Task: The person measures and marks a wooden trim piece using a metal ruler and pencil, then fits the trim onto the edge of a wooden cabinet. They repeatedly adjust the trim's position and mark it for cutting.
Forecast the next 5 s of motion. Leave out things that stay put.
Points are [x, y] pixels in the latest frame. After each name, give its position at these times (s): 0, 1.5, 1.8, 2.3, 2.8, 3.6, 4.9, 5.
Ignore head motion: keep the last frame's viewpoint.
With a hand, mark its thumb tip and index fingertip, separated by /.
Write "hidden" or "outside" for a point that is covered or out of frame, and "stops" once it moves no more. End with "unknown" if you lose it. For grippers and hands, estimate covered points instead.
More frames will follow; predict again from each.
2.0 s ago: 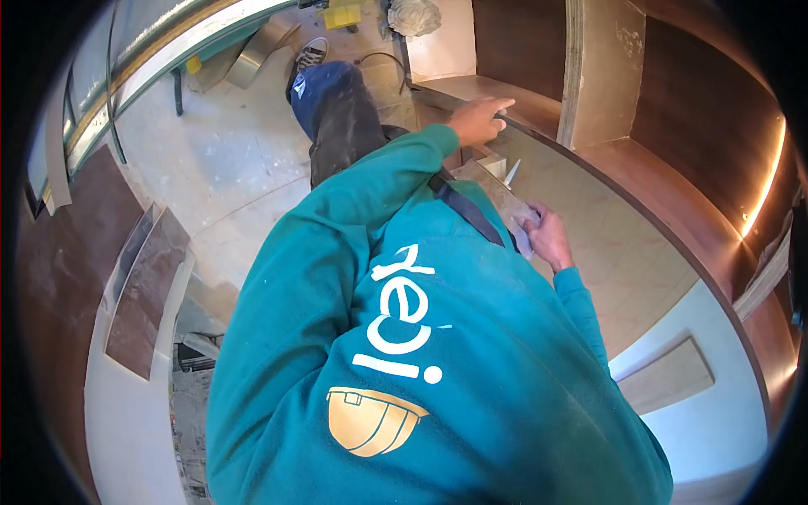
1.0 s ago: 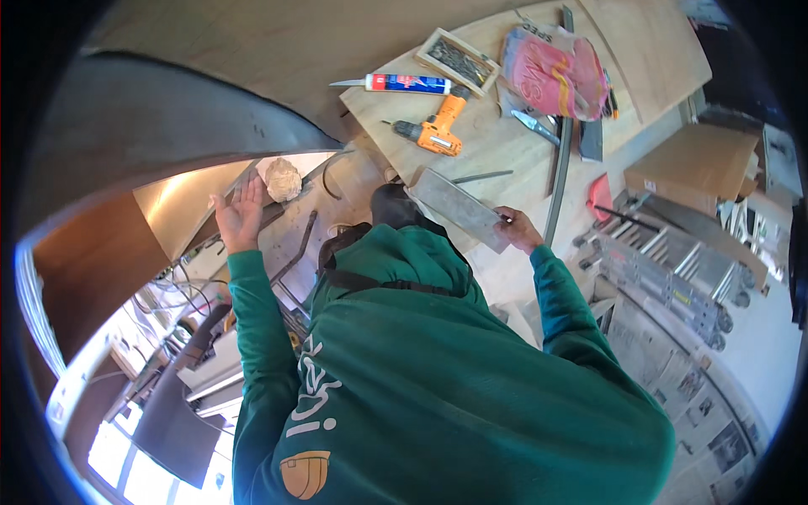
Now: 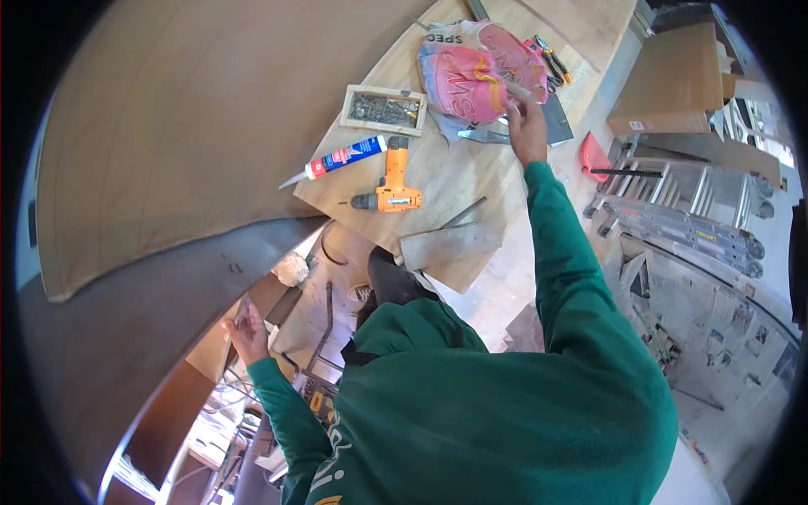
short grey-brown laminate strip: [451, 244] [451, 244] [451, 244] [451, 244] [451, 244] [439, 242] [354, 316] [354, 316]
wooden-handled chisel: hidden hidden hidden [484, 79] [514, 60] [483, 228] [365, 231] [343, 245]
pink plastic tool bag: [482, 73] [476, 72] [461, 80] [457, 89] stops
left hand: [221, 318]/[236, 303] [214, 331]/[229, 319] [219, 330]/[233, 318] [241, 325]/[256, 300] [302, 306]/[315, 289] [430, 240]/[411, 232] [312, 286]/[306, 274] [302, 295]/[301, 281]
right hand: [507, 105]/[514, 100] [462, 86]/[468, 85] [444, 94]/[447, 93] [482, 89]/[495, 105] [533, 52]/[517, 48] [471, 253]/[481, 257] [378, 245]/[384, 237] [357, 260]/[362, 242]

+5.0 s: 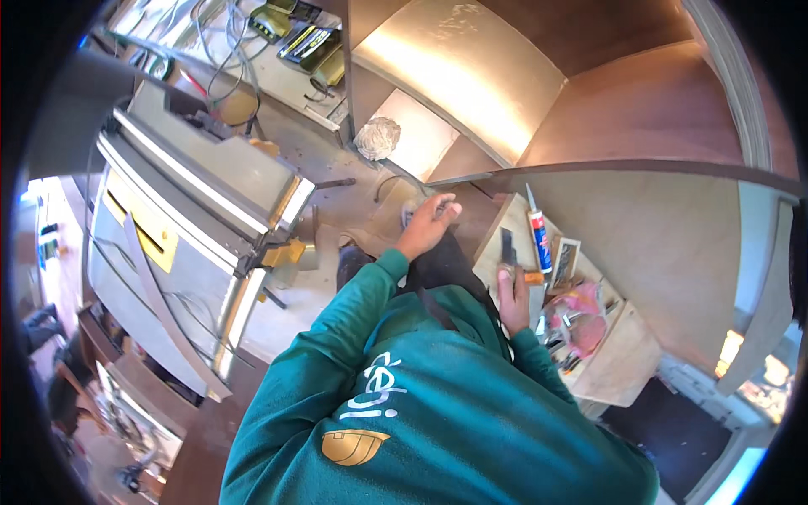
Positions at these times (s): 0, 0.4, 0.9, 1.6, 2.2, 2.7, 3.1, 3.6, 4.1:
wooden-handled chisel: [510, 259] [485, 176] [498, 141] stops
left hand: [456, 207]/[451, 197] [441, 166]/[457, 157] [500, 140]/[471, 124] [497, 141]/[467, 119] [498, 142]/[470, 121] [494, 146]/[480, 125] [492, 142]/[499, 133] [500, 143]/[476, 124] [501, 144]/[475, 124]
right hand: [503, 273]/[505, 271] [497, 190]/[498, 170] [514, 166]/[506, 143] [512, 171]/[506, 149] [513, 171]/[505, 149] [514, 174]/[510, 151] [520, 183]/[513, 156] stops

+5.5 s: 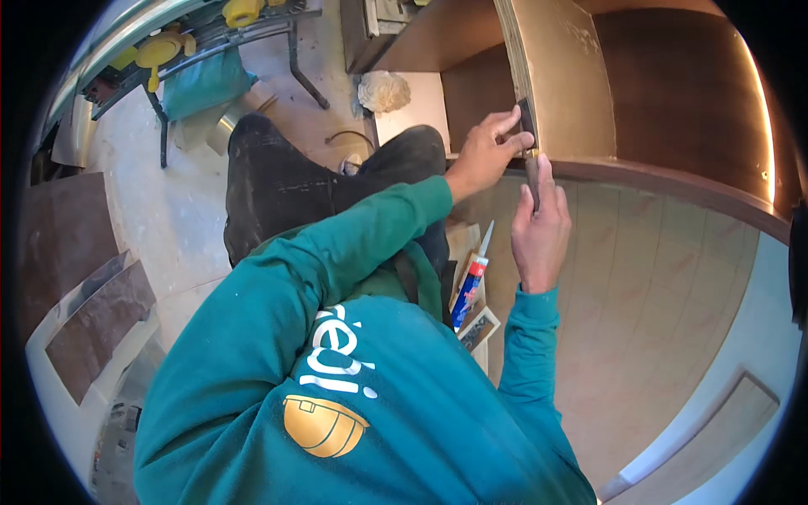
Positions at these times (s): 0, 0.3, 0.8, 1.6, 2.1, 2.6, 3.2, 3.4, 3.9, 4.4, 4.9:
wooden-handled chisel: [530, 149] [528, 147] [527, 138] [521, 141] [522, 142] [519, 135] [537, 165] [546, 171] [519, 159] [501, 170] [500, 160]
left hand: [535, 132]/[517, 105] [531, 134]/[514, 107] [530, 125]/[511, 97] [526, 126]/[511, 100] [527, 123]/[509, 97] [525, 119]/[503, 91] [512, 82]/[508, 89] [512, 85]/[503, 92] [490, 126]/[488, 99] [519, 137]/[511, 96] [514, 128]/[507, 90]
right hand: [528, 185]/[545, 149] [527, 185]/[543, 150] [524, 180]/[541, 147] [517, 181]/[536, 150] [517, 176]/[536, 144] [510, 171]/[532, 142] [520, 204]/[552, 181] [524, 206]/[556, 185] [505, 194]/[529, 166] [498, 176]/[522, 149] [495, 174]/[518, 148]

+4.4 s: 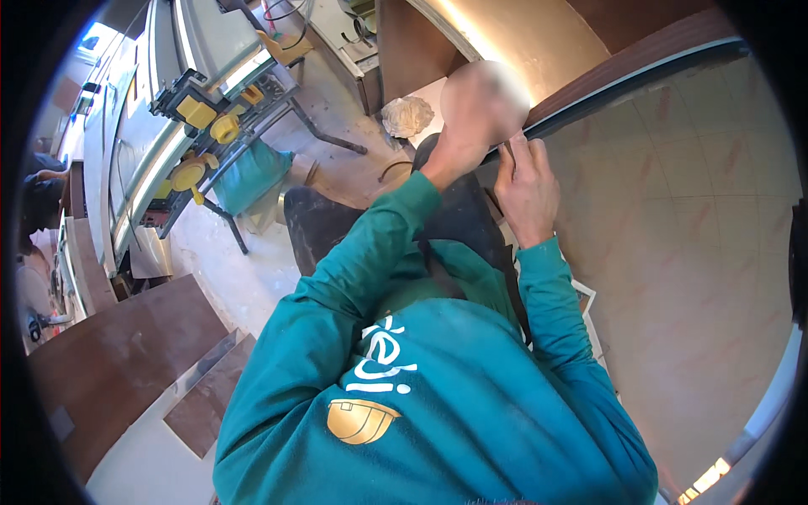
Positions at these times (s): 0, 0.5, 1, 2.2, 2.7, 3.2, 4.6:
wooden-handled chisel: [508, 146] [502, 138] [497, 128] [482, 98] [468, 89] [508, 183] [525, 197]
left hand: [505, 108]/[482, 75] [498, 102]/[476, 71] [488, 99]/[469, 70] [473, 81]/[455, 57] [453, 65]/[444, 47] [452, 47]/[444, 44] [448, 45]/[443, 47]
right hand: [508, 154]/[512, 117] [504, 153]/[508, 118] [499, 148]/[504, 114] [490, 138]/[493, 103] [475, 127]/[483, 93] [508, 221]/[525, 188] [521, 232]/[540, 205]

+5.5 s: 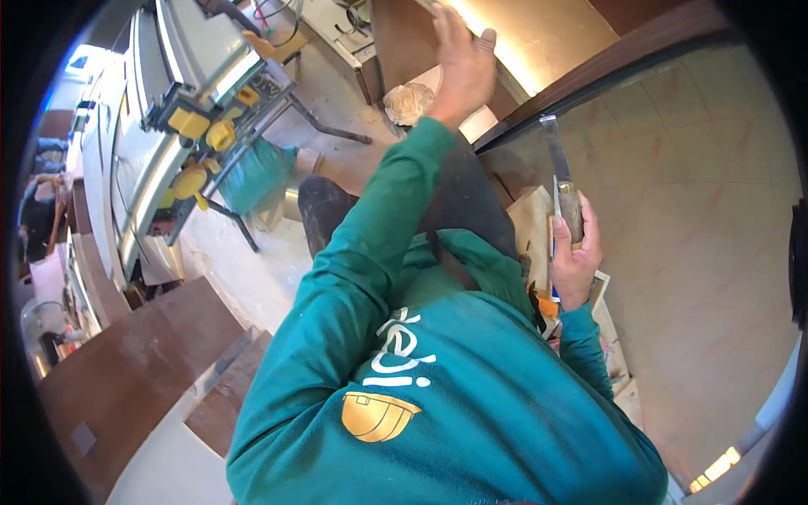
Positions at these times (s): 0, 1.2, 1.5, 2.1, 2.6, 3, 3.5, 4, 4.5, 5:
wooden-handled chisel: [563, 179] [519, 187] [480, 203] [498, 217] [517, 196] [504, 210] [511, 224] [515, 257] [461, 301] [475, 311]
left hand: [495, 39]/[459, 8] [479, 137]/[513, 145] [434, 151]/[451, 156] outside outside outside outside outside [451, 3]/outside [462, 5]/outside
right hand: [560, 220]/[579, 196] [520, 224]/[537, 198] [494, 238]/[504, 212] [508, 245]/[521, 227] [521, 235]/[536, 215] [500, 246]/[521, 229] [498, 279]/[519, 267] [490, 287]/[514, 275] [429, 325]/[458, 317] [439, 333]/[463, 325]

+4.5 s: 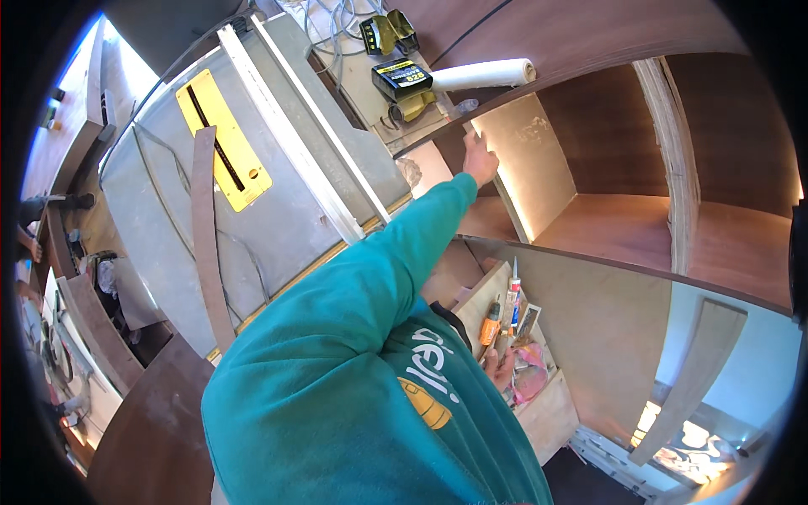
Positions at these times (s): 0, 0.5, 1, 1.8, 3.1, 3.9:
wooden-handled chisel: [502, 338] [504, 341] [473, 349] [440, 359] [432, 332] hidden
left hand: [487, 153]/[477, 129] [492, 154]/[473, 124] [421, 275]/[416, 263] [356, 261]/[357, 258] [477, 303]/[481, 290] [484, 289]/[483, 283]
right hand: [494, 350]/[498, 345] [492, 352]/[496, 347] [462, 347]/[455, 356] [434, 354]/[423, 363] [440, 339]/[439, 340] [489, 295]/[489, 289]

